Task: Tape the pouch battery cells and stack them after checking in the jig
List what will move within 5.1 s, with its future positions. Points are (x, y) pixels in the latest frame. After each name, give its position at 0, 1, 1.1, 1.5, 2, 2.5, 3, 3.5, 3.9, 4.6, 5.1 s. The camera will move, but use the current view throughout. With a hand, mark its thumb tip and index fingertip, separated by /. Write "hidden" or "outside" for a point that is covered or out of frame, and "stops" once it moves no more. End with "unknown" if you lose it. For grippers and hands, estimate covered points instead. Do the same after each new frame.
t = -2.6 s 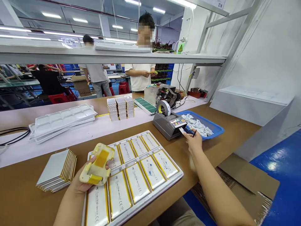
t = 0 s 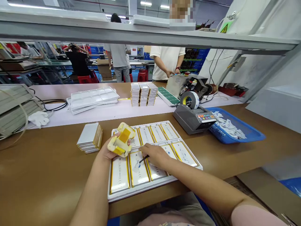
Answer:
cream and yellow plastic jig: (121, 140) (121, 138) (120, 140) (107, 137) (106, 137) (110, 137) (114, 135) (114, 135) (115, 134) (117, 134) (120, 133)
black tweezers: (144, 159) (223, 129) (217, 127) (119, 174) (119, 167) (137, 161) (155, 155) (170, 151) (184, 144) (185, 142) (185, 141)
adhesive tape strip: hidden (207, 126) (208, 125) (119, 179) (120, 172) stops
left hand: (121, 135)/(128, 134) (121, 134)/(128, 133) (122, 134)/(128, 135) (102, 132)/(111, 130) (101, 132)/(110, 131) (106, 131)/(115, 130) (110, 131)/(118, 129) (112, 130)/(120, 127) (113, 129)/(121, 127) (115, 130)/(123, 127) (119, 129)/(125, 128)
right hand: (146, 153)/(142, 148) (210, 124)/(218, 123) (207, 125)/(216, 121) (120, 178)/(116, 176) (116, 175)/(117, 160) (133, 172)/(136, 154) (152, 160)/(153, 147) (168, 168)/(165, 147) (181, 157)/(178, 139) (183, 145)/(182, 145) (183, 145)/(183, 143)

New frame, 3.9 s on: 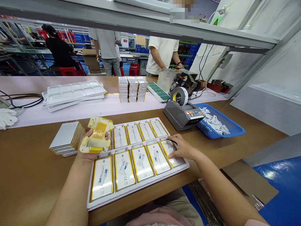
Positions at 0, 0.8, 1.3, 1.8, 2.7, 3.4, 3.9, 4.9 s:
cream and yellow plastic jig: (96, 136) (99, 136) (103, 135) (104, 135) (105, 135) (104, 137) stops
black tweezers: (172, 142) (173, 140) (174, 139) (173, 137) (160, 141) (144, 145) (146, 148) (149, 148)
left hand: (94, 131)/(104, 128) (97, 131)/(106, 128) (101, 130)/(109, 128) (104, 131)/(112, 128) (104, 131)/(112, 131) (103, 132)/(111, 131) stops
right hand: (169, 155)/(167, 137) (171, 143)/(171, 143) (172, 143)/(172, 141) (171, 144)/(172, 142) (158, 148)/(160, 146) (143, 152)/(146, 149) (142, 160)/(145, 154) (143, 154)/(146, 153)

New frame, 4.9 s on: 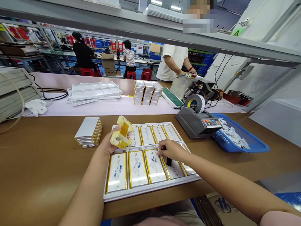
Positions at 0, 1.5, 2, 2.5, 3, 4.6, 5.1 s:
black tweezers: (163, 149) (146, 156) (146, 157) (143, 162) (126, 160) hidden (231, 148)
right hand: (157, 154)/(160, 154) (142, 162)/(145, 160) (140, 160)/(144, 160) (138, 168)/(143, 166) (121, 166)/(125, 164) (220, 135)/(219, 134) (232, 152)/(224, 146)

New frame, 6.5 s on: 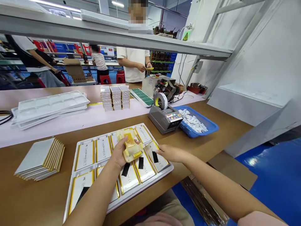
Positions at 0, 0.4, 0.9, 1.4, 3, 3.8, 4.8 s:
cream and yellow plastic jig: (130, 145) (128, 155) (120, 147) (116, 151) (32, 157) (77, 137) (86, 160)
black tweezers: (159, 149) hidden hidden hidden (149, 165) (151, 161) hidden
silver pouch cell with yellow edges: (157, 157) (130, 139) (120, 141) (116, 145) hidden hidden hidden
silver pouch cell with yellow edges: (143, 134) (143, 134) (143, 134) (141, 138) (43, 156) hidden hidden
silver pouch cell with yellow edges: (143, 165) (143, 165) (143, 165) (143, 165) (143, 165) (143, 165) (91, 150)
left hand: (129, 138)/(134, 137) (121, 138)/(131, 136) (109, 135)/(121, 131) (101, 138)/(118, 135) (48, 154)/(35, 149) (77, 135)/(75, 131) (69, 148)/(92, 141)
right hand: (158, 151)/(160, 155) (132, 138)/(135, 140) (150, 131)/(148, 129) (141, 133)/(142, 134) (149, 157)/(148, 156) (156, 156)/(153, 158) (123, 134)/(129, 136)

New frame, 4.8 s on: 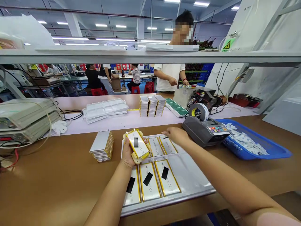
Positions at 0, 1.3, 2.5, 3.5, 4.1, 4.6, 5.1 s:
cream and yellow plastic jig: (137, 149) (131, 156) (101, 126) (124, 140) (133, 147) (131, 148) (129, 154)
silver pouch cell with yellow edges: (137, 143) (136, 156) hidden hidden hidden hidden hidden
silver pouch cell with yellow edges: (168, 145) (132, 142) (104, 131) hidden hidden hidden hidden
silver pouch cell with yellow edges: (167, 177) (167, 177) (167, 177) (167, 177) (167, 177) (167, 177) (156, 153)
left hand: (127, 137)/(141, 135) (119, 141)/(134, 138) (106, 127)/(100, 123) (124, 134)/(125, 131) (134, 143)/(138, 142) (132, 144)/(136, 143) (122, 143)/(133, 143)
right hand: (163, 135)/(168, 137) (135, 140)/(134, 141) (176, 166)/(174, 161) (178, 162)/(176, 159) (180, 167)/(179, 167) (171, 168)/(173, 173) (155, 151)/(154, 151)

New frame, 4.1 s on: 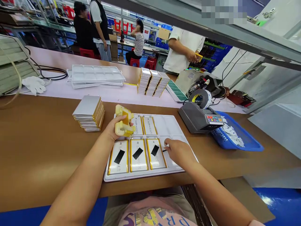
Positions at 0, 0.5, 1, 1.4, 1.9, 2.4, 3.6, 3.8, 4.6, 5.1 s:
cream and yellow plastic jig: (124, 121) (121, 122) (119, 128) (118, 132) (117, 126) (117, 127) (96, 106) (79, 92) (104, 102) (122, 119)
black tweezers: (165, 150) hidden hidden hidden (152, 124) hidden (146, 152) (150, 148) (147, 148) (155, 140)
silver pouch cell with yellow edges: (156, 154) (154, 153) (149, 130) (121, 124) (117, 120) (116, 122) hidden hidden hidden hidden
silver pouch cell with yellow edges: (150, 126) (150, 126) (150, 126) (150, 126) (150, 126) (146, 124) (98, 101) (86, 100) hidden hidden
left hand: (126, 117)/(131, 117) (124, 118)/(128, 118) (112, 115)/(125, 118) (108, 112)/(126, 112) (104, 111)/(120, 112) (104, 112)/(120, 114) (100, 95)/(103, 96) (93, 94)/(82, 87) (110, 99)/(103, 94) (122, 112)/(123, 111)
right hand: (168, 146)/(167, 146) (160, 147)/(161, 151) (148, 128)/(146, 129) (128, 120)/(133, 119) (156, 123)/(154, 121) (147, 120)/(147, 123) (148, 149)/(150, 152) (149, 149)/(150, 151) (153, 147)/(151, 148) (163, 142)/(154, 139)

